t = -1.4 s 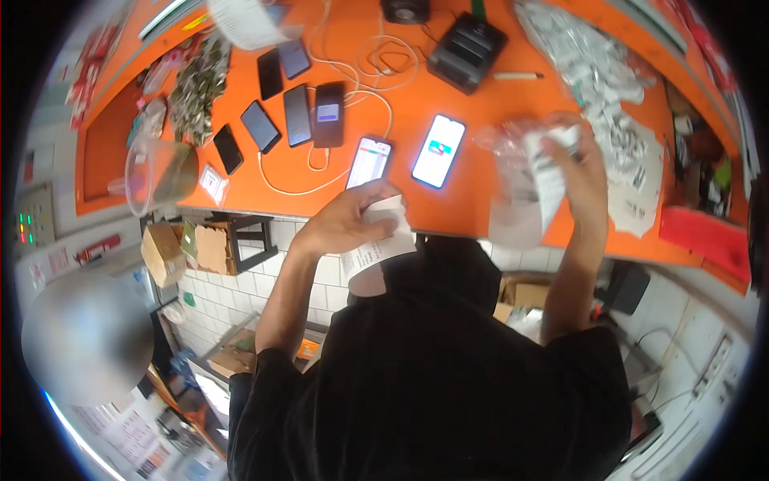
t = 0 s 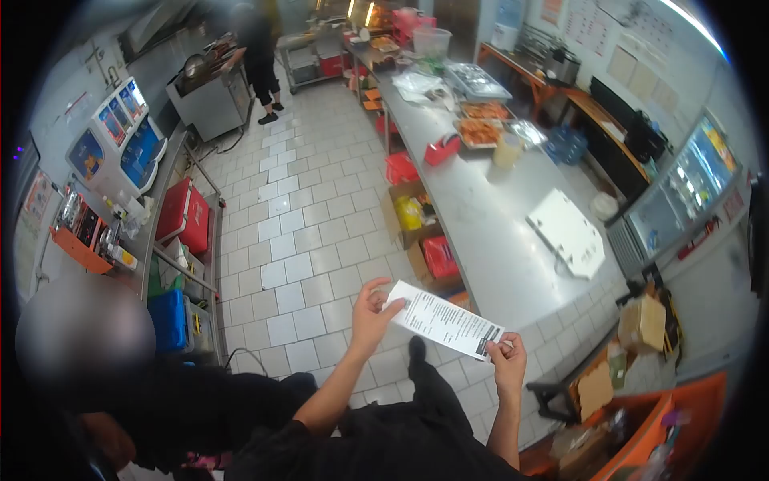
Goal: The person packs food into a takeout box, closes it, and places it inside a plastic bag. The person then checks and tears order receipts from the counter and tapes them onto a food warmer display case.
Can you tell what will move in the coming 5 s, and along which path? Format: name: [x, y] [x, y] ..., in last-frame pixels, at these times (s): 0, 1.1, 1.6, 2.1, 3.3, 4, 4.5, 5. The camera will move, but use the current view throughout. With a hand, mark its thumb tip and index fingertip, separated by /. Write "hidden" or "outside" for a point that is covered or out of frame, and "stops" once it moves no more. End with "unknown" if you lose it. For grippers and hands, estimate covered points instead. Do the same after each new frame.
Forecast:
short white order receipt: [445, 321] [325, 98] [314, 52] [321, 30] outside stops
left hand: [402, 303]/[390, 280] [309, 88]/[308, 86] [298, 65]/[298, 64] [309, 25]/[310, 24] outside stops
right hand: [488, 340]/[492, 336] [331, 75]/[334, 74] [315, 38]/[315, 35] [321, 22]/[324, 18] [349, 12]/[351, 12] [345, 17]/[348, 18] [341, 18]/[344, 19] [339, 21]/[342, 21]

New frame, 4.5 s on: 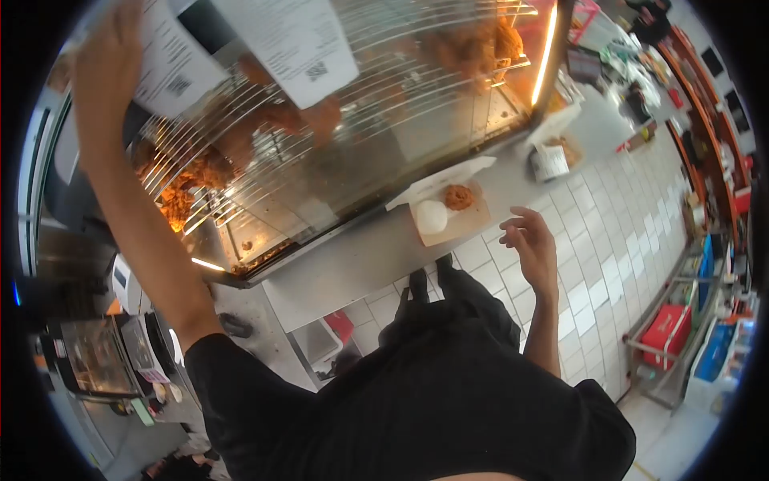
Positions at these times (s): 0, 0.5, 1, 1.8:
right hand: [512, 228]/[514, 210] [533, 235]/[532, 217] [580, 220]/[575, 219] [485, 217]/[482, 208]

